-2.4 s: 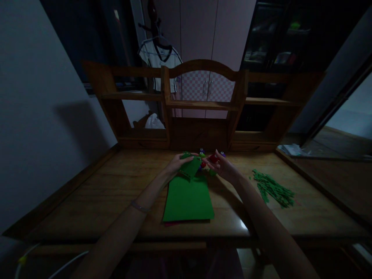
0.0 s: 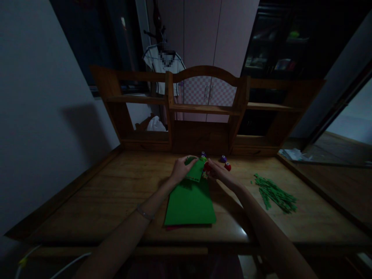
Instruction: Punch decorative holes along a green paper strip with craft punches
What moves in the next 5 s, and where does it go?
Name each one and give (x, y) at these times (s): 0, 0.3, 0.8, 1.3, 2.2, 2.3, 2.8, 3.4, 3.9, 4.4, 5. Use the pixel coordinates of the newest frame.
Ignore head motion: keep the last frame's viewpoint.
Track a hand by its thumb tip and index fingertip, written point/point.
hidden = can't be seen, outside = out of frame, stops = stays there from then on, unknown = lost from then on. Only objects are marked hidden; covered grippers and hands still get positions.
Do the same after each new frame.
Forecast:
left hand: (197, 160)/(198, 158) (197, 160)/(198, 158) (198, 161)/(199, 159) (197, 161)/(199, 159) (198, 161)/(201, 159) (199, 162)/(201, 159) (199, 162)/(200, 160) (201, 164)/(202, 163) (201, 164)/(199, 166) stops
right hand: (211, 162)/(206, 168) (210, 162)/(206, 167) (209, 162)/(206, 168) (210, 162)/(207, 168) (210, 162)/(206, 168) (210, 162)/(206, 169) (208, 165)/(206, 171) (204, 170)/(203, 169) stops

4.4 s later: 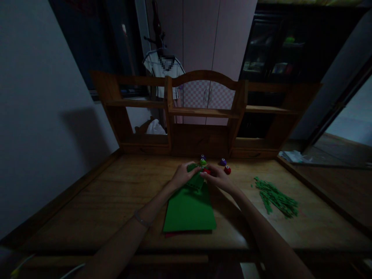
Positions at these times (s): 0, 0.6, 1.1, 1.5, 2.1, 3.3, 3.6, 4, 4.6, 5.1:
right hand: (204, 175)/(203, 173) (204, 174)/(203, 173) (204, 174)/(203, 173) (204, 174)/(203, 173) (204, 174)/(203, 172) (206, 170)/(206, 168) stops

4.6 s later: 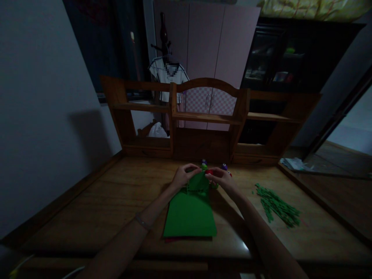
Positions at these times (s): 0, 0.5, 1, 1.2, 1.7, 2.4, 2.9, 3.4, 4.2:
small green paper with punched edges: (198, 182) (199, 185) (200, 186) (200, 186) (198, 186) (196, 185) (197, 184) (195, 185) (197, 190)
right hand: (209, 176)/(207, 173) (210, 175)/(208, 171) (209, 175)/(207, 172) (208, 177)/(207, 172) (206, 180)/(206, 174) (209, 175)/(208, 173) (215, 168)/(212, 170) (206, 181)/(204, 181) (206, 180)/(205, 183)

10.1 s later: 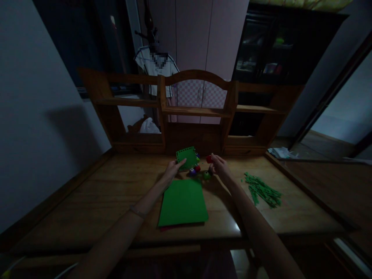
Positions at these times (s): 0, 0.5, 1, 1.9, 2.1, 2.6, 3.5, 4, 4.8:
red craft punch: (209, 159) (214, 158) (215, 158) (222, 159) (223, 159) (219, 160) (218, 164) (217, 165) hidden
right hand: (213, 156)/(209, 161) (216, 157)/(214, 155) (219, 155)/(215, 157) (229, 154)/(220, 158) (230, 154)/(221, 157) (215, 158)/(216, 160) (215, 166)/(216, 162) (213, 165)/(214, 162) (210, 178)/(208, 173)

